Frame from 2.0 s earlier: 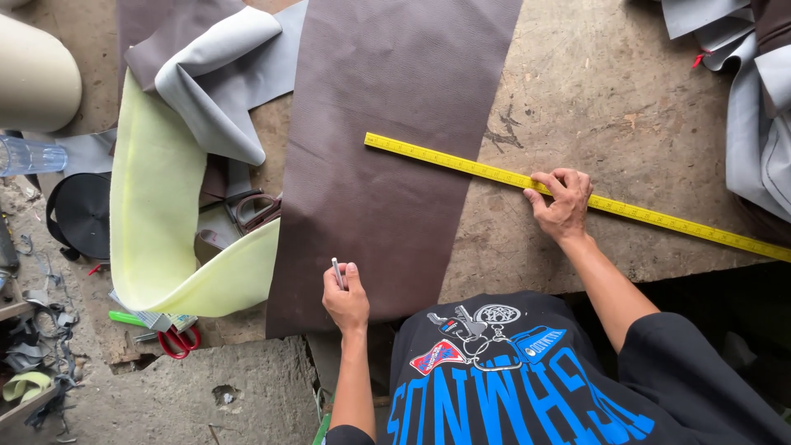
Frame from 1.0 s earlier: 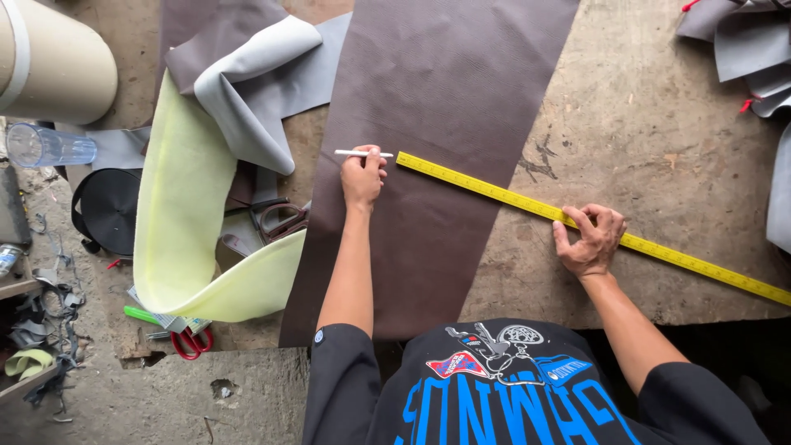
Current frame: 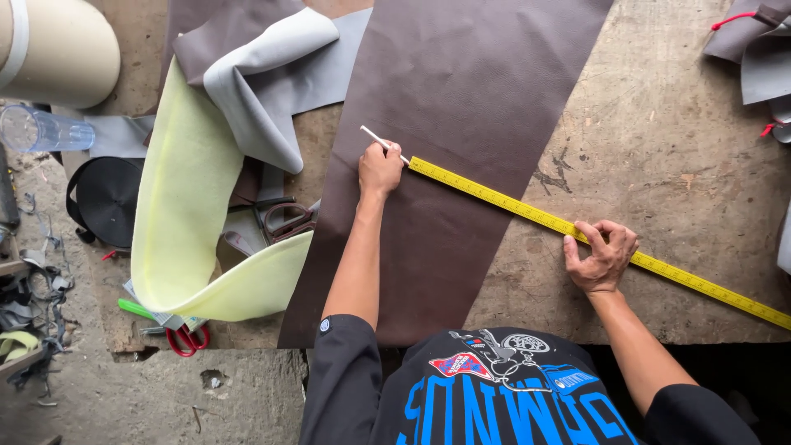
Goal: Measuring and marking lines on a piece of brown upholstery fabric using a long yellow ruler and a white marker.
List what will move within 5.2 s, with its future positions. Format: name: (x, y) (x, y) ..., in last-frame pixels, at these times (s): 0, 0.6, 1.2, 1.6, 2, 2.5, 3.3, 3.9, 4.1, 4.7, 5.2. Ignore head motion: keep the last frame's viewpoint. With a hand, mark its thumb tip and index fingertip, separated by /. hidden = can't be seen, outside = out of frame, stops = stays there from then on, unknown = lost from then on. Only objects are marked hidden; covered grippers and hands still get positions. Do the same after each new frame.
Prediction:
long yellow ruler: (618, 250) (618, 250) (633, 252) (641, 262) (631, 275) (623, 275) (630, 277) stops
white marker pencil: (384, 143) (393, 140) (339, 319) (359, 355) (316, 414) (286, 430) (298, 372) (300, 364) (300, 351) (318, 273) (395, 149)
large brown upholstery fabric piece: (447, 136) (447, 136) (447, 136) (437, 171) (424, 209) (420, 197) (451, 167) (452, 168) (453, 171) (443, 162) (443, 162)
left hand: (393, 145)/(398, 150) (400, 142)/(405, 150) (367, 313)/(342, 320) (365, 349)/(377, 361) (321, 407)/(329, 414) (290, 421)/(297, 431) (304, 364)/(308, 370) (306, 352)/(310, 357) (302, 337)/(310, 336) (315, 264)/(338, 261) (410, 149)/(412, 149)
right hand: (568, 238)/(577, 224) (567, 238)/(577, 225) (577, 233)/(588, 219) (581, 235)/(589, 226) (569, 246)/(574, 235) (562, 248)/(570, 239) (571, 243)/(580, 236) (576, 248)/(586, 237) stops

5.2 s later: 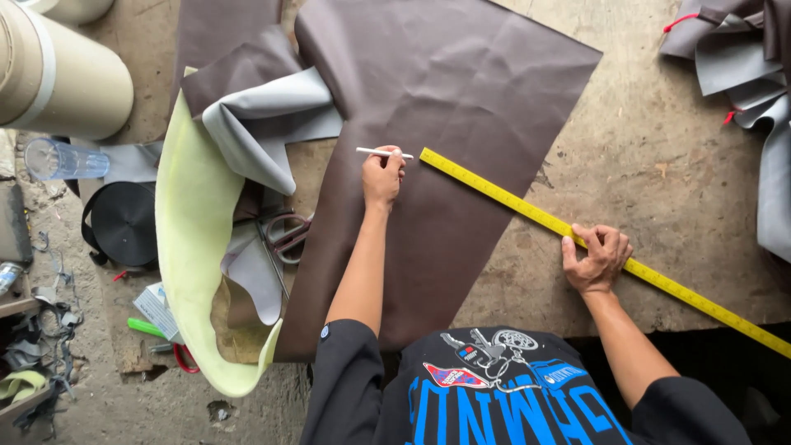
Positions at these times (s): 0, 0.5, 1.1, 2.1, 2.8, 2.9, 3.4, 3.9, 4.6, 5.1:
long yellow ruler: (618, 257) (611, 252) (610, 250) (621, 275) (460, 194) (436, 184) (405, 163) (473, 72) (575, 105) (525, 152)
white marker pencil: (384, 153) (399, 137) (409, 124) (442, 247) (382, 336) (374, 349) (430, 389) (455, 320) (494, 236) (469, 307)
large brown upholstery fabric piece: (433, 161) (433, 161) (433, 161) (433, 161) (433, 161) (433, 161) (421, 129) (543, 50) (540, 108) (527, 133)
left hand: (398, 153)/(400, 152) (409, 140)/(412, 140) (416, 132)/(419, 136) (452, 239)/(458, 234) (380, 322)/(379, 319) (376, 339)/(374, 333) (421, 369)/(425, 366) (453, 303)/(455, 304) (509, 227)/(497, 217) (477, 313)/(459, 302)
right hand: (565, 240)/(574, 229) (565, 237)/(573, 226) (565, 236)/(572, 224) (562, 244)/(566, 237) (712, 62)/(738, 42) (627, 48)/(672, 25) (532, 2)/(546, 4) outside (548, 201)/(571, 161) (494, 218)/(512, 182)

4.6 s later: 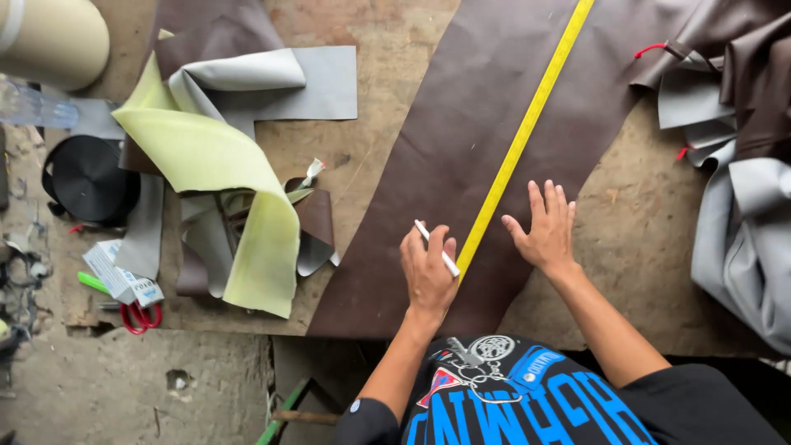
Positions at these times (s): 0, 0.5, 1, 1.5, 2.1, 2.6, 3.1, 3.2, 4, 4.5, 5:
long yellow ruler: (525, 133) (486, 171) (484, 146) (482, 136) (475, 147) stops
white marker pencil: (436, 248) (416, 313) (399, 290) stops
large brown upholstery fabric piece: (513, 130) (523, 148) stops
left hand: (450, 242)/(443, 231) (422, 320)/(407, 308) (409, 290)/(398, 281) (407, 285)/(397, 278) (406, 279)/(402, 270) stops
right hand: (503, 222)/(529, 186) (450, 230)/(472, 198) (478, 163)/(492, 139) stops

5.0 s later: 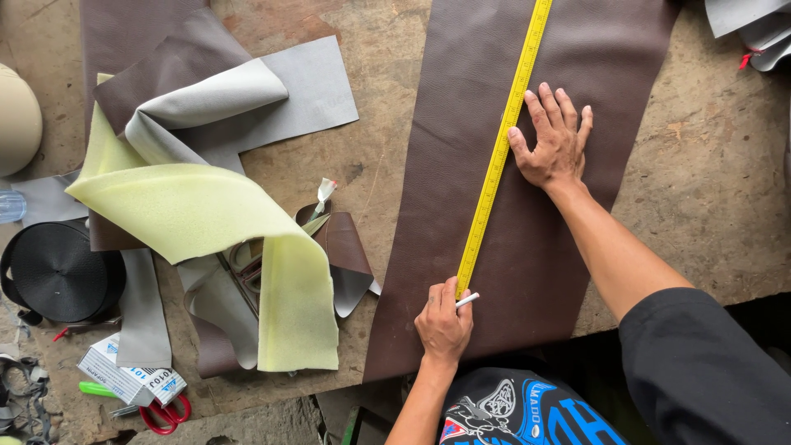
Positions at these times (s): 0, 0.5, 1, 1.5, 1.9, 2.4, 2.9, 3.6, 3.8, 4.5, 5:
long yellow ruler: (512, 114) (512, 106) (534, 34) (529, 31) (527, 31) (524, 48) outside outside outside (547, 213) (547, 213)
white marker pencil: (463, 302) (463, 297) (462, 296) (460, 294) (460, 294) (412, 212) (458, 70) outside outside (460, 217) (549, 346)
left hand: (465, 291)/(455, 279) (464, 289)/(455, 277) (464, 283)/(455, 272) (465, 281)/(455, 272) (464, 281)/(454, 271) (392, 202)/(426, 197) (453, 54)/(471, 64) outside outside (467, 207)/(467, 211) (547, 386)/(548, 395)
right hand: (511, 130)/(527, 94) (514, 129)/(534, 88) (546, 31)/outside (537, 34)/outside (536, 35)/outside (536, 38)/outside (536, 40)/outside (536, 38)/outside (539, 38)/outside (530, 183)/(517, 140) (573, 353)/(554, 348)

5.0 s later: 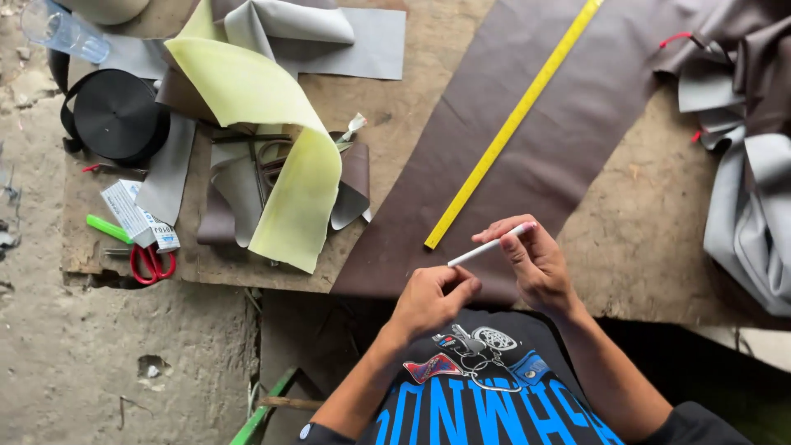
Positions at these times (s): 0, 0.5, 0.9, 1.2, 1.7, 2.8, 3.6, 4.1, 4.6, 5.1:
white marker pencil: (489, 245) (489, 295) (469, 314) (467, 317) (474, 327) (476, 306) (484, 320) (459, 337) (451, 345) (432, 341)
left hand: (479, 282)/(478, 292) (460, 306)/(464, 295) (459, 311)/(463, 306) (454, 310)/(458, 311) (459, 316)/(466, 315) (467, 308)/(468, 311) (358, 273)/(363, 263) (450, 337)/(444, 335) (439, 340)/(430, 346) (404, 338)/(403, 345)
right hand: (504, 237)/(493, 240) (485, 306)/(477, 303) (463, 320)/(458, 313) (475, 315)/(458, 333) (480, 331)/(465, 328) (477, 314)/(470, 298) (471, 319)/(470, 314) (464, 335)/(463, 333) (458, 344)/(468, 354) (436, 339)/(433, 337)

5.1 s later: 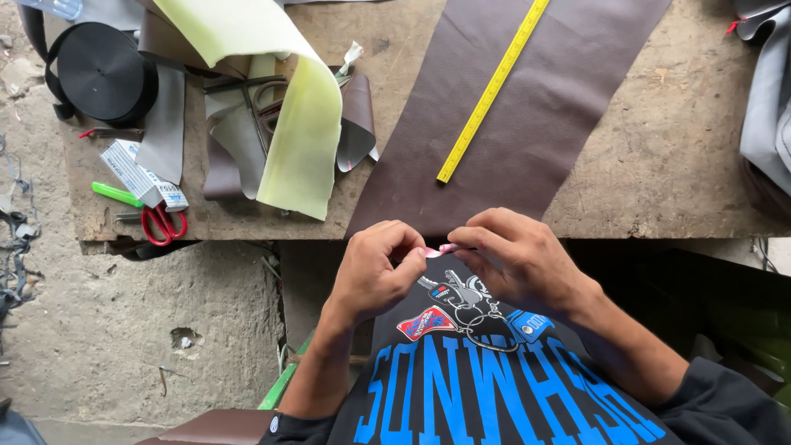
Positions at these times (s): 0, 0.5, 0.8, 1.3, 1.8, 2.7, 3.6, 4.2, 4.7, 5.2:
white marker pencil: (452, 247) (459, 242) (465, 238) (488, 227) (497, 215) (543, 216) (499, 201) (491, 215) (504, 239) (502, 233)
pale yellow foam strip: (274, 40) (274, 40) (274, 40) (274, 40) (274, 40) (274, 40) (247, 76) (247, 95) stops
large brown-handled scissors: (263, 95) (263, 95) (263, 95) (263, 95) (263, 95) (263, 95) (210, 128) (361, 206) (444, 235) (447, 236)
curly pink-white paper strip: (431, 252) (422, 246) (409, 235) (269, 215) (233, 222) (233, 222) (233, 222) (233, 222) hidden hidden
left hand: (423, 250)/(422, 257) (398, 246)/(401, 254) (364, 232)/(368, 238) (266, 245)/(266, 249) (277, 235)/(279, 235) (280, 131)/(283, 123) (218, 152)/(195, 152) (367, 228)/(355, 212) (430, 263)/(420, 241) (436, 260)/(423, 241)
right hand: (457, 245)/(454, 243) (459, 244)/(455, 244) (467, 239)/(466, 242) (484, 231)/(473, 223) (489, 224)/(486, 214) (532, 194)/(533, 181) (503, 204)/(494, 195) (492, 217)/(485, 199) (498, 227)/(489, 213) (500, 230)/(496, 209)

